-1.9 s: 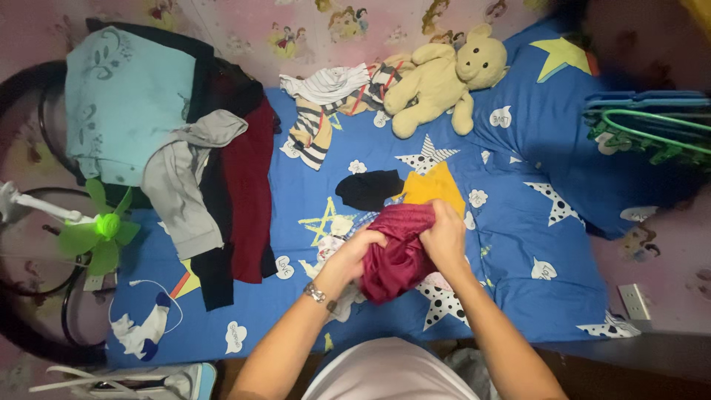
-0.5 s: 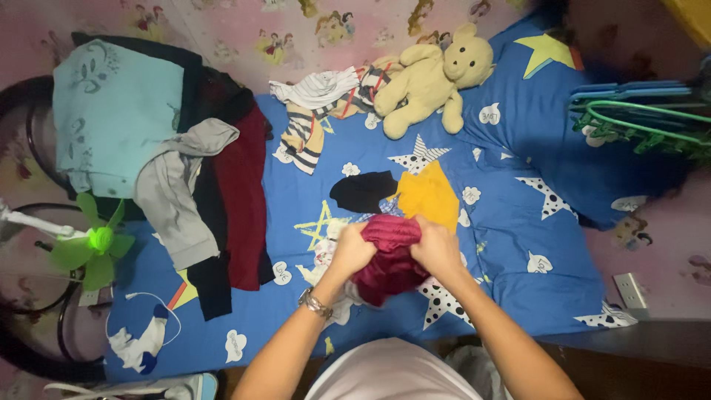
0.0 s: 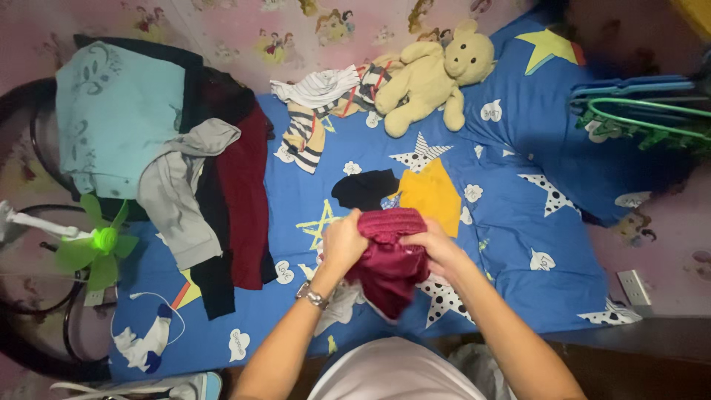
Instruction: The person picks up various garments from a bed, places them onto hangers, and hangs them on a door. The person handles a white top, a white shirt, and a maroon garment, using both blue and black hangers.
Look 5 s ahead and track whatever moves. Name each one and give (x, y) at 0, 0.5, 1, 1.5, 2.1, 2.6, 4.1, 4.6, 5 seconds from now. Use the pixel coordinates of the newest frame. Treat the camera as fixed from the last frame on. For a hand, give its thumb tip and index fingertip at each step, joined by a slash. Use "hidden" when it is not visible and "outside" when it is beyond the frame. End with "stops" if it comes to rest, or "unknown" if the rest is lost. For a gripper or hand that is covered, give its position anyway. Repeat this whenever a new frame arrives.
maroon shorts: (391, 259) (393, 266) (387, 243) (396, 268) (389, 259) (392, 263) (385, 270) (394, 266) (395, 262)
left hand: (364, 230)/(361, 216) (391, 266)/(404, 240) (356, 226)/(362, 206) (400, 267)/(409, 244) (384, 232)/(373, 225) (384, 263)/(398, 236) (370, 225)/(362, 220) (384, 265)/(404, 231) (379, 237)/(374, 216)
right hand: (402, 239)/(393, 220) (412, 224)/(411, 208) (398, 260)/(384, 231) (427, 227)/(425, 213) (406, 245)/(415, 223) (410, 233)/(410, 221) (395, 274)/(378, 245) (413, 228)/(418, 213) (422, 275)/(400, 239)

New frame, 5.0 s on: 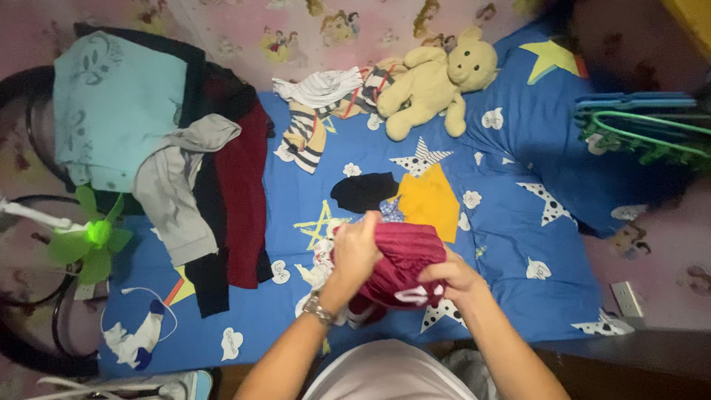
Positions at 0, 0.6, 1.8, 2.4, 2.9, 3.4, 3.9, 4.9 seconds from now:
maroon shorts: (400, 264) (407, 280) (362, 234) (392, 253) (400, 247) (417, 216) (429, 191) (399, 233)
left hand: (384, 239)/(381, 217) (374, 275)/(412, 259) (301, 205)/(286, 209) (384, 245)/(390, 212) (390, 217)/(387, 213) (373, 176)/(351, 169) (376, 118)/(367, 94) (361, 197)/(353, 186)
right hand: (426, 278)/(405, 241) (413, 230)/(401, 211) (479, 211)/(498, 192) (430, 208)/(421, 207) (427, 214)/(416, 187) (466, 158)/(481, 144) (499, 121)/(540, 121) (474, 202)/(485, 194)

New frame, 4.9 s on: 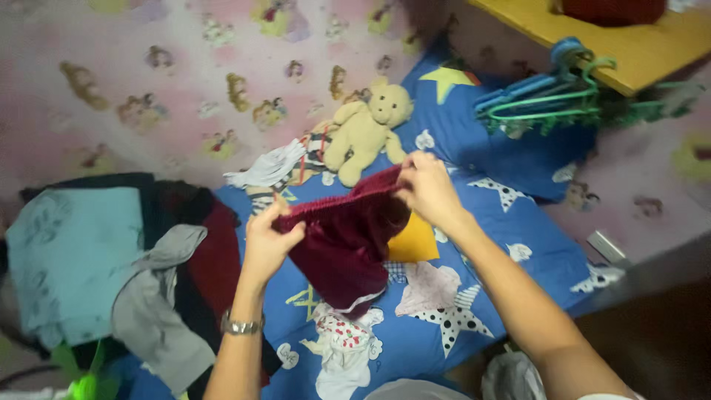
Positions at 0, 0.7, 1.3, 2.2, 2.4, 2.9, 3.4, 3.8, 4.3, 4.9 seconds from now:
maroon shorts: (347, 242) (396, 242) (463, 175) (482, 170) (462, 174) (378, 221) (333, 248) (321, 244) (325, 262) (364, 216)
dark gray-green plastic hanger: hidden hidden hidden (517, 86) (485, 85) (392, 132) (403, 203) (353, 223) (409, 203) (360, 202)
left hand: (302, 224)/(292, 218) (390, 214)/(376, 212) (500, 120)/(484, 124) (503, 132)/(485, 132) (466, 146)/(452, 142) (359, 188)/(344, 189) (306, 213)/(293, 213) (283, 214)/(271, 213) (268, 210)/(261, 216) (344, 224)/(329, 212)
right hand: (397, 193)/(402, 183) (475, 194)/(473, 193) (530, 96)/(535, 95) (545, 42)/(549, 33) (512, 43)/(518, 34) (409, 93)/(397, 82) (376, 164)/(365, 169) (373, 177)/(366, 173) (385, 171)/(390, 177) (360, 180)/(362, 183)

